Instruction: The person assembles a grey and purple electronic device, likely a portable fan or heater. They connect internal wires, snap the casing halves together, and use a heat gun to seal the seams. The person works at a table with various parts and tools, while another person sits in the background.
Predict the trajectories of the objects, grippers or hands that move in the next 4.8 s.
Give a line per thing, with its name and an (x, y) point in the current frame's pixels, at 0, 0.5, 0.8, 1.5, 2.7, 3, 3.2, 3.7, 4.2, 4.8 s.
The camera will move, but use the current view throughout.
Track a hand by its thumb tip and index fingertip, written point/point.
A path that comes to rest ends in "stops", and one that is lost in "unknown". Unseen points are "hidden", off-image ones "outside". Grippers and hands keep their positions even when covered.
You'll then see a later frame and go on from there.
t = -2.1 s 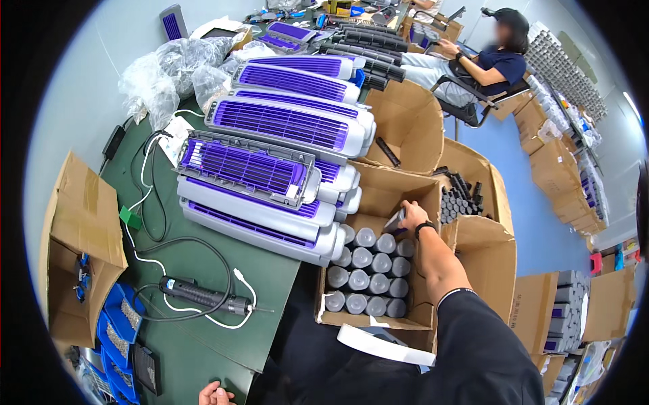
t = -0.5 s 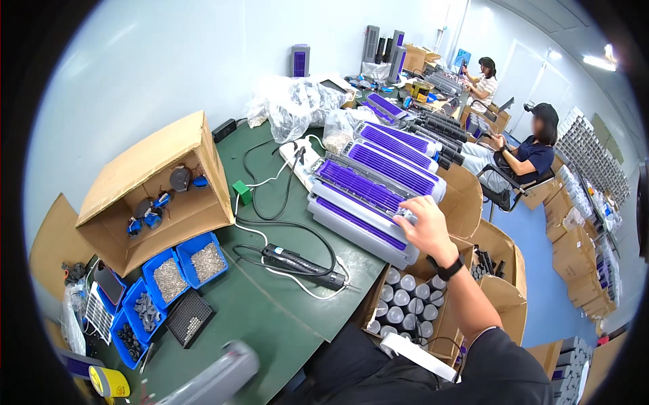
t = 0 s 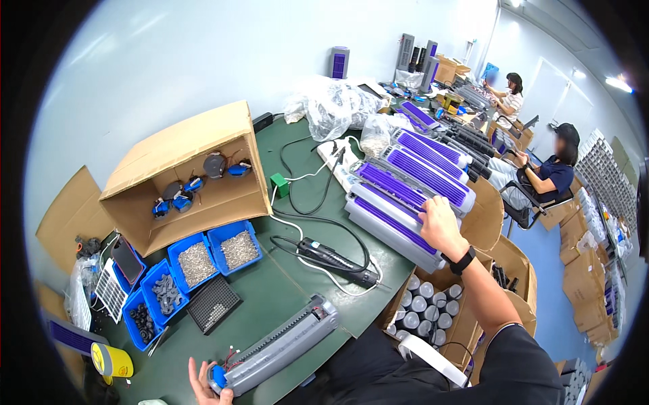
grey front panel with purple grille: (393, 188) (350, 286) (361, 307) (291, 252) (331, 308) (331, 309) (327, 303) (328, 303) (329, 305) (331, 311)
grey rear fan housing with black rotor: (274, 347) (207, 382) stops
left hand: (227, 385)/(191, 360) (240, 375)/(252, 347) (266, 364)/(284, 347) (237, 364)/(231, 353) (238, 394)/(243, 394) (239, 391)/(236, 388) (234, 390)/(229, 386) (228, 388)/(227, 385) (214, 384)/(208, 383) (223, 389)/(230, 389)
right hand: (422, 216)/(425, 212) (419, 283)/(409, 275) (405, 363)/(403, 340) (255, 338)/(236, 294) outside/(225, 348) outside/(228, 345) (268, 403)/(230, 335) (266, 403)/(229, 335) (263, 403)/(230, 334) outside/(226, 341)

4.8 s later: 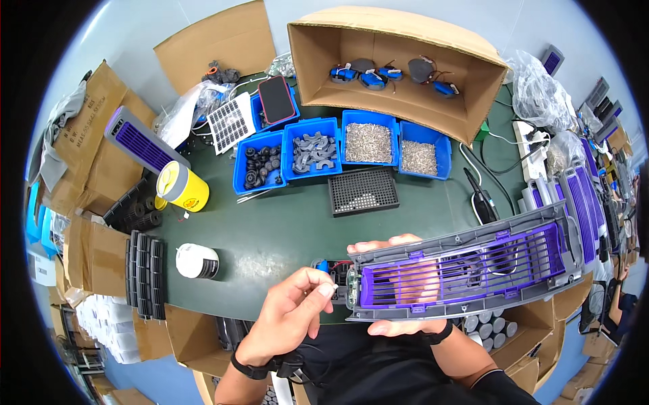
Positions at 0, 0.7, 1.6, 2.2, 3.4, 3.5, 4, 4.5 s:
grey front panel with purple grille: (464, 270) (462, 289) (463, 313) (460, 310) (464, 291) stops
left hand: (327, 286)/(330, 289) (350, 302)/(348, 312) (347, 301)/(345, 309) (345, 301)/(343, 309) (349, 296)/(346, 293) (348, 298)/(345, 292) (349, 301)/(332, 284) (355, 296)/(337, 277)
right hand: (372, 335)/(391, 241) (373, 349)/(391, 254) (354, 353)/(386, 264) (356, 354)/(385, 263) (375, 352)/(401, 250) (375, 354)/(400, 253) (375, 354)/(399, 255) (373, 356)/(396, 260)

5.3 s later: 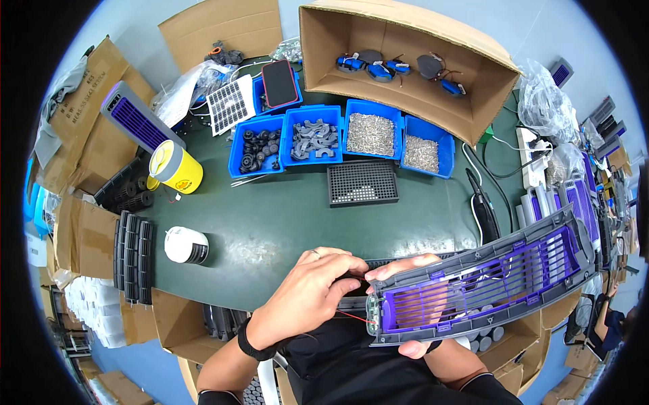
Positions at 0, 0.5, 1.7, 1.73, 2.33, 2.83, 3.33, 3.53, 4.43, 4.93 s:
grey front panel with purple grille: (481, 286) (480, 286) (461, 291) (460, 292) (476, 283) (483, 272) (444, 329) (435, 336) (254, 211) (377, 286)
grey rear fan housing with black rotor: (380, 278) (380, 278) (380, 278) (380, 278) (380, 278) (380, 278) (380, 278) (380, 278) (381, 272) (366, 221)
white charging cable: (475, 194) (475, 194) (475, 194) (475, 194) (475, 194) (475, 194) (475, 194) (475, 194) (475, 194) (468, 214)
left hand: (358, 287)/(364, 270) (344, 273)/(344, 267) (336, 280)/(340, 281) (336, 280)/(340, 280) (341, 269)/(343, 256) (346, 262)/(344, 260) (340, 276)/(342, 273) (339, 279)/(343, 277) (295, 296)/(283, 254) (369, 302)/(374, 282)
right hand: (397, 358)/(416, 258) (396, 350)/(419, 249) (359, 344)/(379, 250) (357, 344)/(378, 250) (363, 339)/(400, 249) (354, 327)/(401, 241) (338, 320)/(388, 249) (330, 323)/(385, 257) (400, 297)/(398, 291) (512, 278)/(511, 266)

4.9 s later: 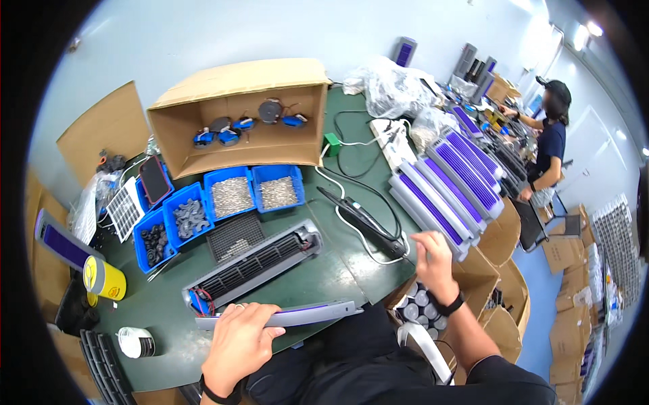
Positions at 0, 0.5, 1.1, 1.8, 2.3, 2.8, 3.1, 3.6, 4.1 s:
grey front panel with purple grille: (279, 316) (277, 297) stops
white charging cable: (345, 221) (353, 223) (312, 208) (316, 212) (317, 213) (271, 183) (261, 201) stops
left hand: (279, 331)/(274, 314) (288, 308)/(273, 290) (296, 304)/(274, 287) stops
right hand: (414, 250)/(406, 241) (418, 305)/(417, 301) (335, 261)/(338, 257) (335, 266)/(338, 259) (339, 265)/(340, 262) (313, 231)/(316, 212) (322, 269)/(324, 262) (326, 268)/(327, 262) (330, 270)/(325, 262)

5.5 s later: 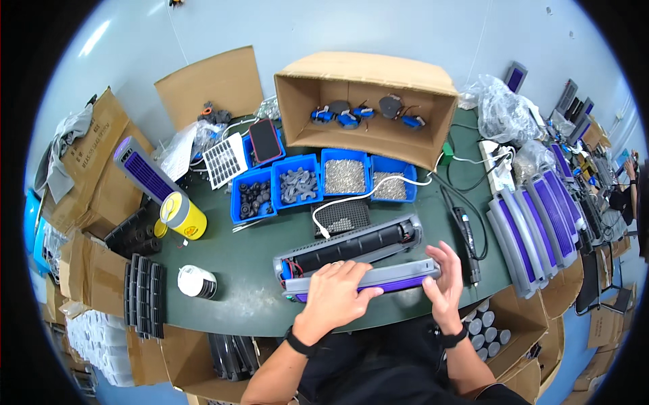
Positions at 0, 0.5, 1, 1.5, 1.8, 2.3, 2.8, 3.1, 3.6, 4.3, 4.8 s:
grey front panel with purple grille: (363, 280) (448, 293) (577, 194) (522, 145) (531, 153) (397, 167) (410, 226) (397, 231) (393, 250) (505, 193) (484, 197)
grey rear fan housing with black rotor: (350, 249) (379, 260) (460, 244) (440, 268) (477, 272) (380, 296) (388, 308) (367, 297) (345, 298) (422, 308) (371, 272)
left hand: (379, 292)/(367, 270) (345, 285)/(387, 249) (465, 279)/(479, 213) (353, 254)/(349, 228) (350, 248)/(346, 220) (342, 269)/(302, 175) (355, 330)/(299, 213) (335, 335)/(294, 254) (314, 330)/(266, 244) (433, 344)/(419, 270) (383, 286)/(312, 191)
right hand: (424, 280)/(438, 248) (407, 322)/(417, 288) (582, 193)/(573, 185) (548, 140)/(523, 128) (553, 146)/(533, 135) (382, 188)/(355, 189) (394, 278)/(352, 198) (381, 291)/(359, 200) (376, 311)/(352, 230) (504, 274)/(461, 167) (465, 257)/(445, 147)

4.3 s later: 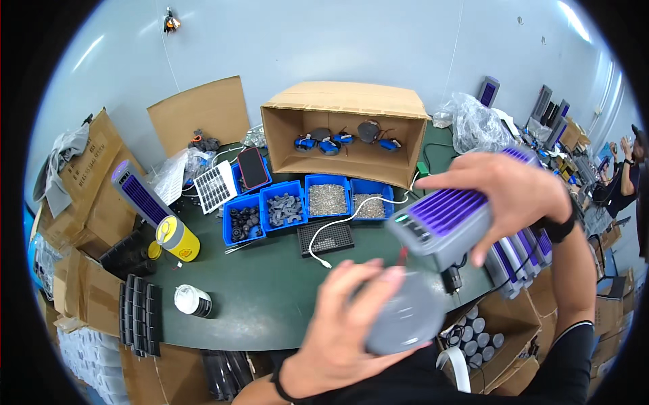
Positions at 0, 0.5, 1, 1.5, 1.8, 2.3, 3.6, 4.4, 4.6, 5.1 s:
grey front panel with purple grille: (467, 200) (446, 206) (389, 250) (371, 264) (368, 261) (370, 266) (334, 294) hidden hidden hidden
grey rear fan housing with black rotor: (401, 309) (351, 278) (345, 279) (338, 286) (338, 284) (337, 288) (324, 318) (339, 329) (357, 295) (358, 292)
left hand: (415, 342)/(389, 271) (364, 292)/(297, 211) (358, 326)/(263, 207) (360, 330)/(264, 205) (355, 331)/(259, 205) (351, 333)/(259, 206) (297, 330)/(275, 256) (253, 314)/(248, 293) (288, 278)/(290, 293) (291, 277)/(295, 282)
right hand: (474, 272)/(426, 183) (435, 261)/(406, 167) (372, 307)/(356, 220) (346, 328)/(344, 225) (359, 324)/(346, 225) (344, 328)/(343, 229) (375, 354)/(352, 302) (400, 357)/(403, 298) (404, 267)/(404, 266) (407, 249)/(404, 250)

